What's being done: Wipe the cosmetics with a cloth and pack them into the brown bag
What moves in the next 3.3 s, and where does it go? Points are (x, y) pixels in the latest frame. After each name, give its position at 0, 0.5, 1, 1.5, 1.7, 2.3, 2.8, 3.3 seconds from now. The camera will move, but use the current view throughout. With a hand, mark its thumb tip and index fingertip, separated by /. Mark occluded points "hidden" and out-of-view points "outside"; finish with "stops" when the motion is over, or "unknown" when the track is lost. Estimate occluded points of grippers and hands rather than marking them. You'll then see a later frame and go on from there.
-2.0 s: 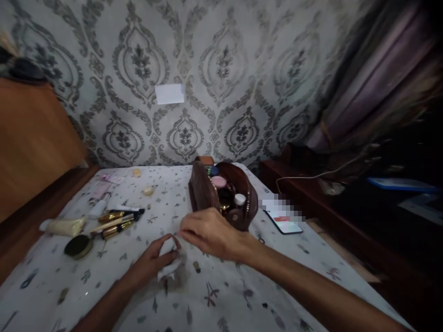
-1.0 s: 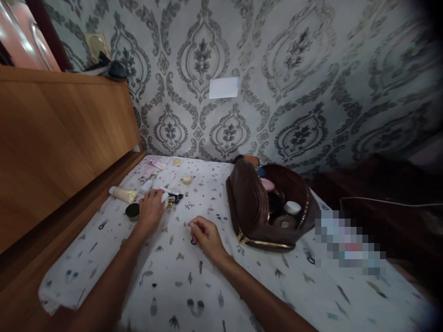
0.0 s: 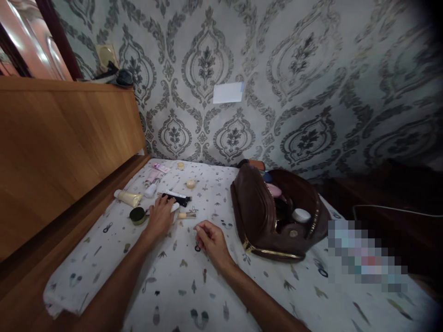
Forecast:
white cloth: (174, 207) (182, 212) (179, 206) (180, 205) (177, 203) hidden hidden (201, 234)
small bottle with white cap: (151, 189) (151, 189) (151, 189) (151, 189) (151, 189) (155, 183) (176, 199) (210, 224)
small cream-colored jar: (190, 184) (190, 184) (190, 184) (190, 184) (188, 188) (184, 190) stops
gold lipstick: (180, 208) (187, 214) (179, 211) stops
left hand: (171, 210)/(176, 201) (179, 215)/(186, 207) (174, 210)/(182, 201) (173, 211)/(181, 201) (170, 208)/(177, 200) (151, 192)/(152, 187) (156, 192)/(152, 186) (195, 244)/(196, 230)
right hand: (195, 225)/(196, 233) (195, 224)/(196, 232) (196, 197)/(195, 201) (189, 187)/(190, 181) (185, 188)/(189, 186) (196, 193)/(194, 195) (195, 211)/(193, 213) (211, 212)/(209, 220)

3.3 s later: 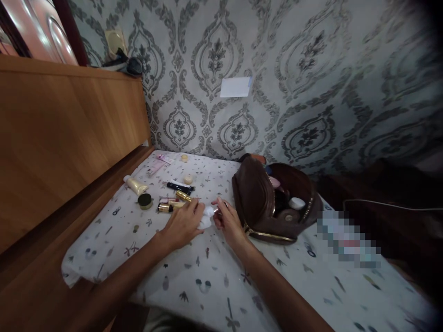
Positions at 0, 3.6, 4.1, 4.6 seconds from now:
white cloth: (206, 217) hidden (195, 211) hidden
small bottle with white cap: (214, 209) hidden (268, 233) (310, 236)
right hand: (218, 196)/(214, 205) (248, 237)/(246, 223) (268, 243)/(263, 212) (315, 235)/(307, 216)

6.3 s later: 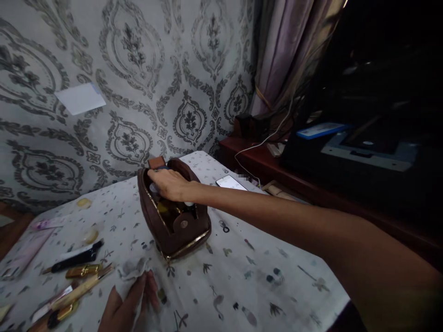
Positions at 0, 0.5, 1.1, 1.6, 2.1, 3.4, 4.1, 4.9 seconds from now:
white cloth: (127, 275) (124, 275) (118, 277) (112, 287) (91, 302) outside (90, 309) (98, 290)
round jar with dark green lid: hidden hidden hidden outside outside hidden hidden (107, 308)
right hand: (163, 186)/(151, 181) (159, 182)/(155, 176) outside/(144, 331) outside (143, 331)/outside (75, 312)/(97, 310) outside/(77, 319) outside/(110, 292)

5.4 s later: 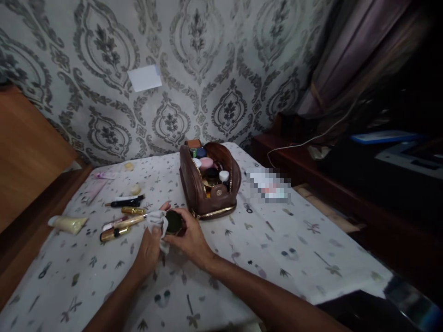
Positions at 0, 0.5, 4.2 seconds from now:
white cloth: (157, 224) (154, 240) (166, 225)
round jar with dark green lid: (174, 222) (164, 225) (211, 163)
left hand: (162, 226)/(164, 220) (159, 210)/(171, 215) (175, 219)/(171, 221)
right hand: (161, 237)/(167, 213) (159, 242)/(167, 218) (207, 171)/(209, 161)

